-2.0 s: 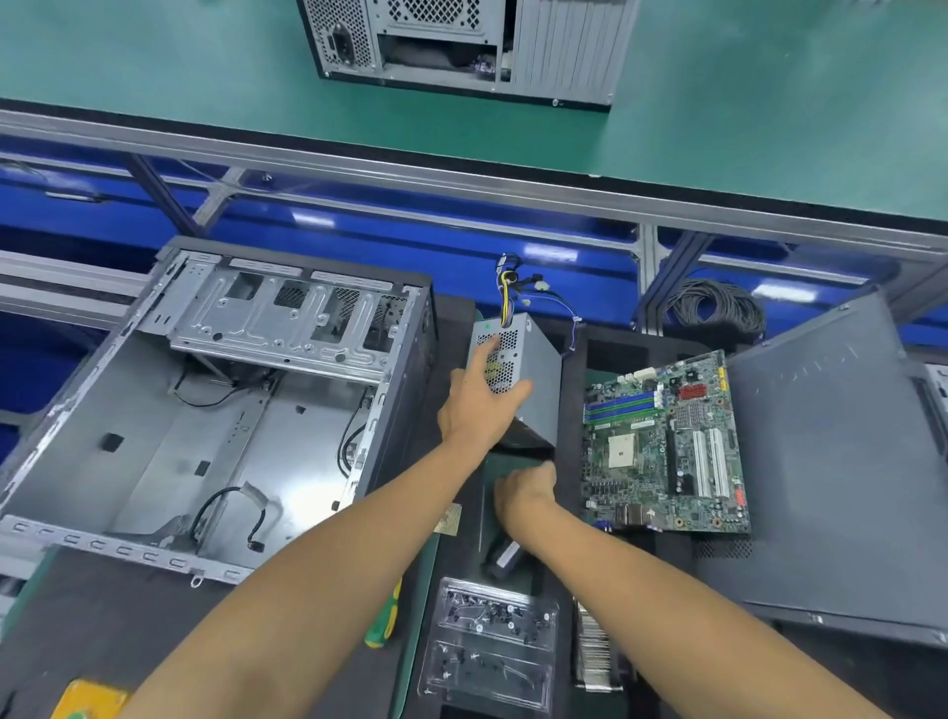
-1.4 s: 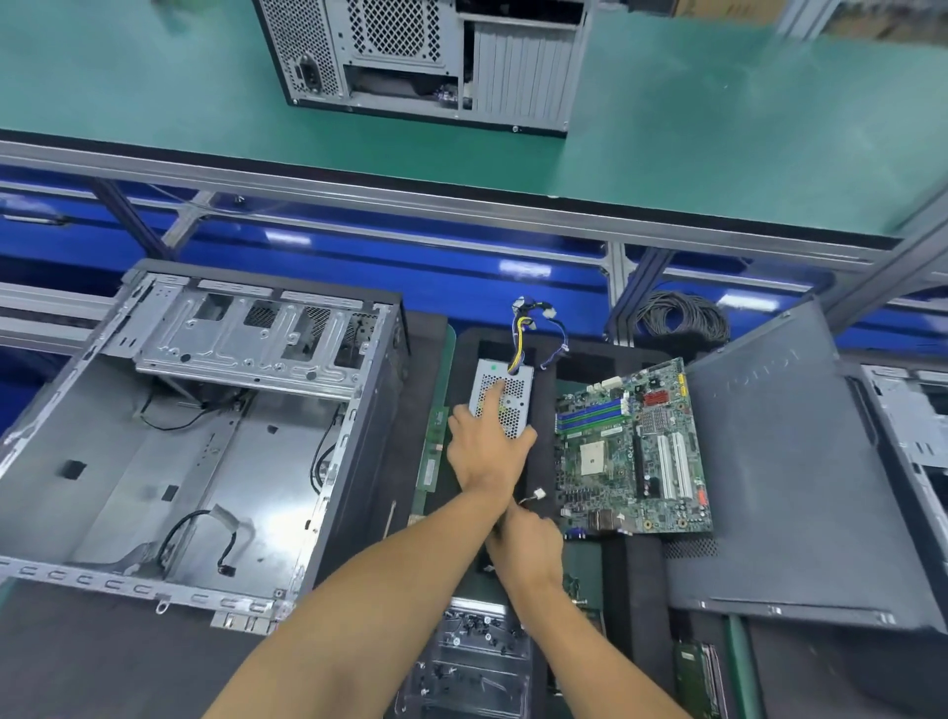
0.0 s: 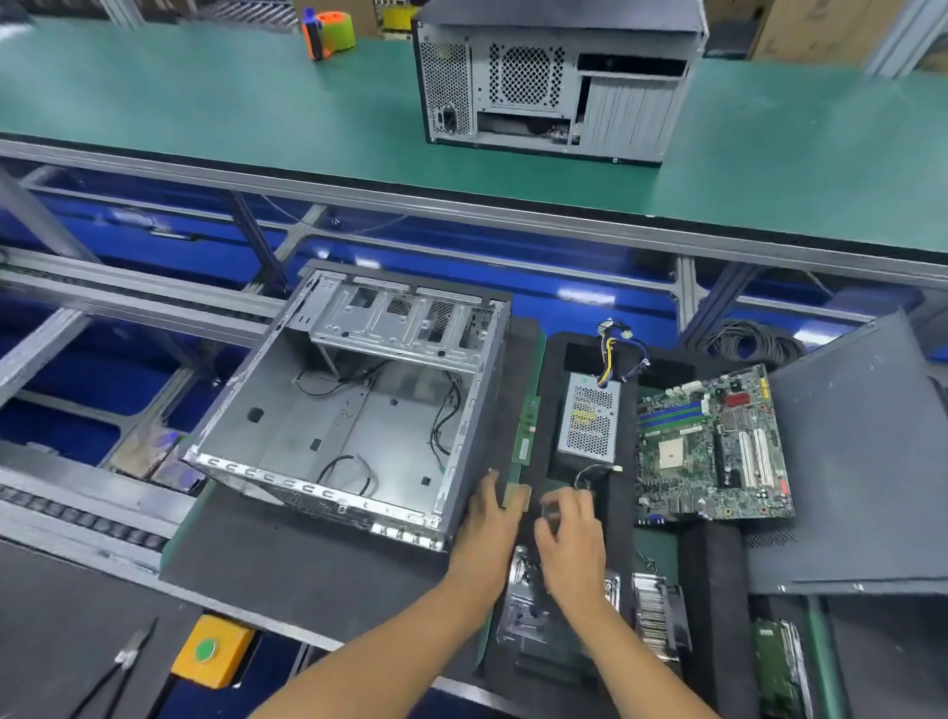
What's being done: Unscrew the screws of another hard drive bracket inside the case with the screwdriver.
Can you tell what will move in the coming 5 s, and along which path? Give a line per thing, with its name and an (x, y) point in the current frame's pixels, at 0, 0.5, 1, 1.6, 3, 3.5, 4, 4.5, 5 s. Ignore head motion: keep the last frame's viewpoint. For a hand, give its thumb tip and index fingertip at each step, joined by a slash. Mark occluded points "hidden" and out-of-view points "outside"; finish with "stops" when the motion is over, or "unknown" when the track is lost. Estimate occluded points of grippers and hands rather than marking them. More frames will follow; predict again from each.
green and yellow screwdriver: (479, 492) (448, 507) (397, 532) (270, 583) (307, 587) (528, 539) (669, 490) (551, 425) (467, 406)
open computer case with power supply: outside outside outside outside outside outside (737, 466) (626, 442) (543, 431)
small black cooling fan: (581, 492) (335, 609) outside stops
left hand: (547, 524)/(520, 479) (553, 547)/(543, 520) (356, 572)/(378, 532) (134, 658)/(148, 640) (275, 638)/(264, 634) (529, 594)/(520, 588) (670, 531)/(667, 524) (547, 453)/(541, 438) (458, 425)/(442, 413)
right hand: (543, 523)/(541, 509) (506, 549)/(516, 511) (391, 574)/(380, 564) (231, 615)/(233, 620) (317, 669)/(303, 653) (671, 659)/(655, 633) (844, 578)/(827, 557) (797, 543)/(818, 532) (667, 520)/(689, 501)

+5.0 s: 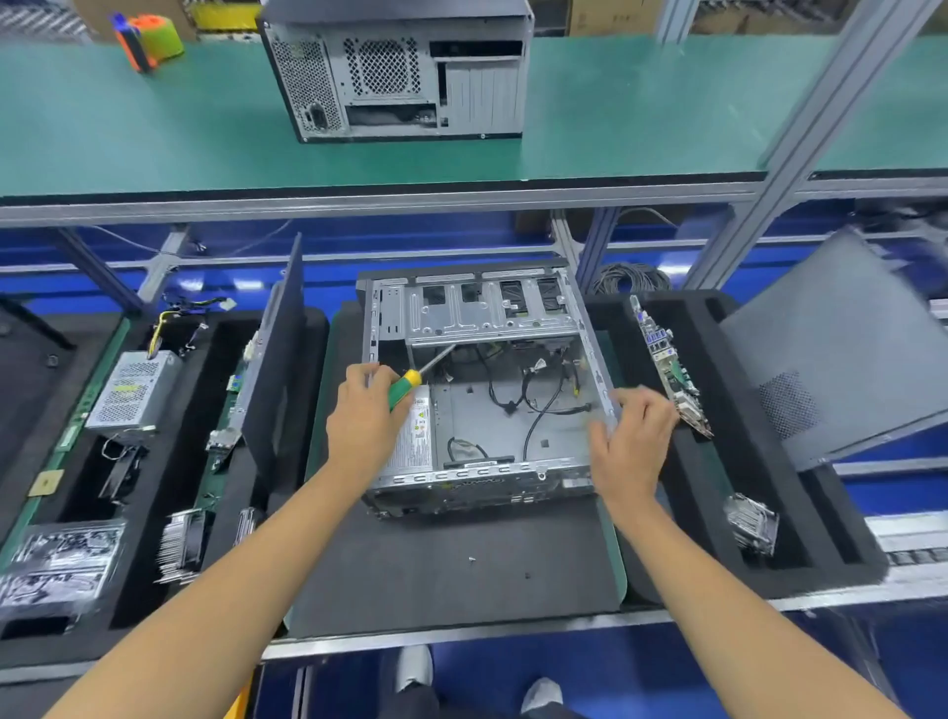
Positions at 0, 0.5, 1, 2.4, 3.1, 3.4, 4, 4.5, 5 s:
green and yellow screwdriver: (410, 381) (335, 384) (296, 384) (306, 386) (385, 420) (381, 438) (342, 442) stops
open computer case with power supply: (481, 388) (384, 392) (324, 396) stops
small clear plastic screw box: (548, 511) (548, 511) (548, 511) (548, 511) (548, 511) (548, 511) (548, 511) (541, 523) (530, 472)
left hand: (409, 397)/(391, 391) (315, 402)/(299, 392) (254, 408)/(240, 401) (253, 408)/(236, 404) (339, 428)/(342, 414) (339, 445)/(348, 431) (506, 413)/(500, 409) (537, 544)/(543, 466) (552, 501)/(512, 465)
right hand: (599, 418)/(611, 398) (425, 588)/(416, 548) (330, 559)/(332, 551) (326, 571)/(319, 569) (369, 542)/(369, 550) (407, 541)/(388, 546) (527, 521)/(526, 515) (572, 481)/(571, 485) (575, 481)/(570, 488)

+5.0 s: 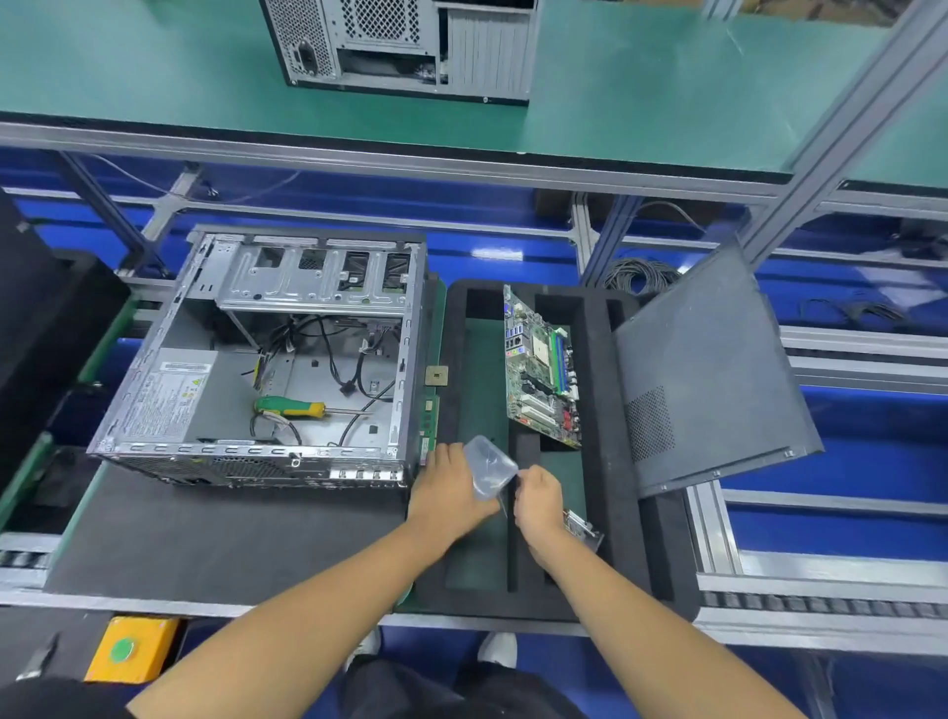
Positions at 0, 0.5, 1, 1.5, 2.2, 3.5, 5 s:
small clear plastic screw box: (489, 465) (487, 458) (492, 451) (495, 459) (484, 462) (480, 508) (483, 498)
left hand: (500, 501)/(465, 458) (500, 475)/(462, 447) (501, 464)/(489, 460) (497, 473)/(490, 444) (482, 476)/(479, 464) (462, 508)/(461, 474) (457, 463)/(495, 458)
right hand: (529, 483)/(521, 490) (508, 469)/(500, 478) (500, 461)/(478, 466) (497, 473)/(482, 482) (491, 459)/(476, 472) (521, 473)/(525, 482) (521, 489)/(526, 482)

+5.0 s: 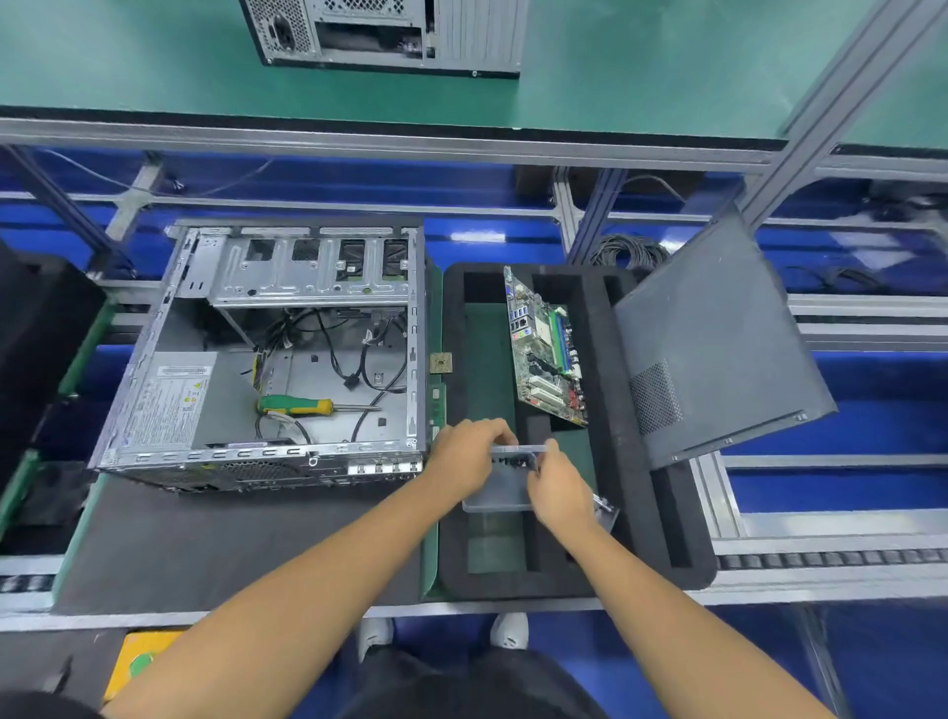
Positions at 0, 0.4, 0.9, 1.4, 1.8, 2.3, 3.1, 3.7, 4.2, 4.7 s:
green and yellow screwdriver: (310, 406) (310, 406) (310, 406) (310, 406) (310, 406) (310, 406) (310, 406) (315, 408) (320, 409) (287, 352)
small clear plastic screw box: (504, 482) (507, 485) (502, 493) (493, 508) (494, 510) (497, 504) (500, 539) (505, 527) stops
left hand: (473, 449)/(511, 442) (490, 441)/(516, 448) (491, 457)/(515, 465) (495, 471)/(508, 475) (484, 471)/(518, 446) (482, 477)/(491, 455) (483, 489)/(488, 477) (385, 337)/(382, 333) (310, 409)/(323, 394) (287, 363)/(285, 340)
right hand: (537, 470)/(541, 463) (521, 497)/(538, 496) (512, 504)/(536, 495) (502, 515)/(526, 500) (507, 516)/(521, 501) (524, 500)/(521, 459) (512, 497)/(520, 488) (427, 371)/(426, 369) (408, 360)/(400, 375) (399, 359)/(397, 369)

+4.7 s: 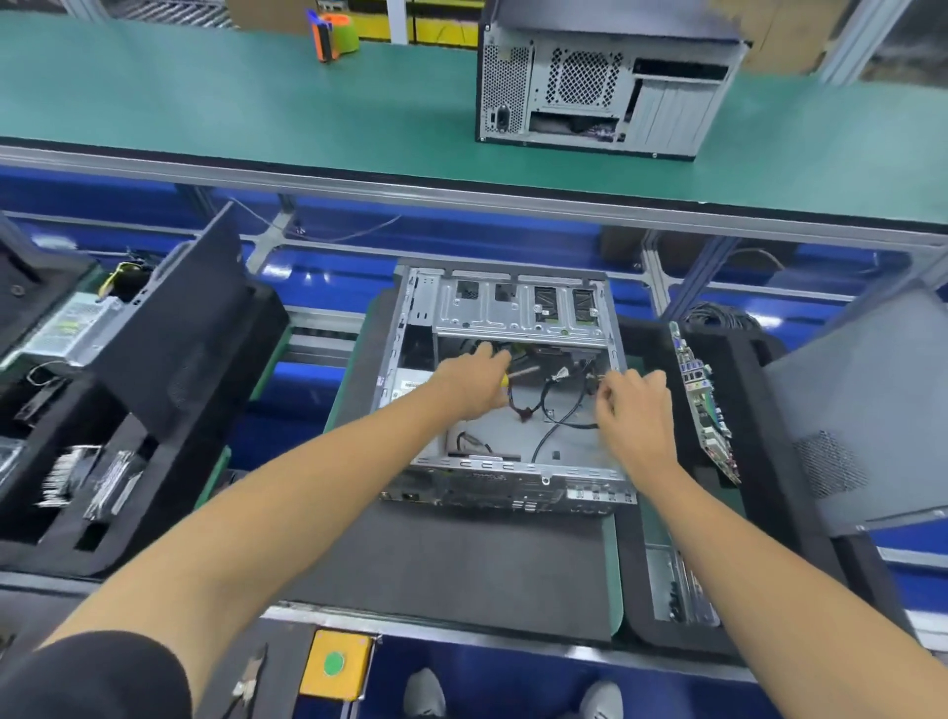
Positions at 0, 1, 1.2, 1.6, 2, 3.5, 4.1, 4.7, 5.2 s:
green and yellow screwdriver: (505, 379) (548, 351) (580, 279) (572, 239) (606, 239) (609, 245) (612, 255) stops
left hand: (503, 389)/(499, 369) (532, 333)/(544, 351) (549, 302)/(550, 309) (556, 278)/(554, 278) (599, 286)/(592, 291) (598, 291)/(592, 295) (601, 297)/(591, 298) (604, 299)/(590, 301) (595, 308)/(588, 302)
right hand: (613, 395)/(611, 404) (526, 359)/(535, 342) (577, 281)/(587, 275) (568, 216)/(580, 222) (594, 216)/(610, 218) (599, 226)/(611, 222) (607, 233)/(614, 235) (617, 226)/(628, 237) (602, 224)/(620, 232)

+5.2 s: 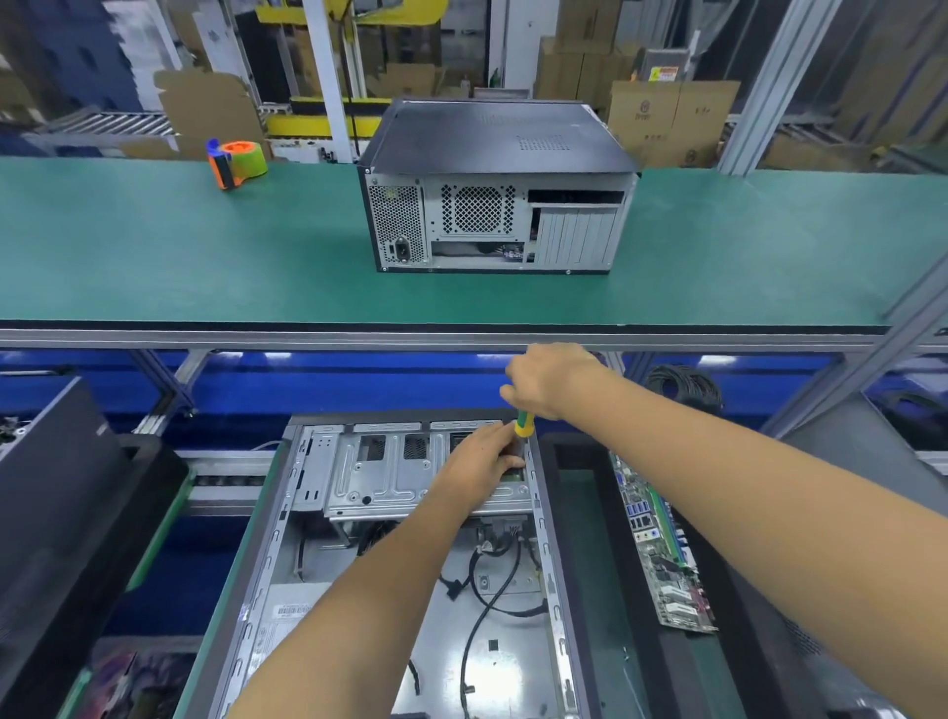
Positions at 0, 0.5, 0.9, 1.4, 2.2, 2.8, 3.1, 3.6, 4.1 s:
right hand: (507, 381)/(529, 387) (512, 413)/(513, 395) (525, 397)/(518, 403) (532, 392)/(520, 398) (520, 369)/(535, 373) (534, 391)/(525, 403) (521, 372)/(537, 380) (525, 386)/(537, 392) (535, 394)/(521, 392)

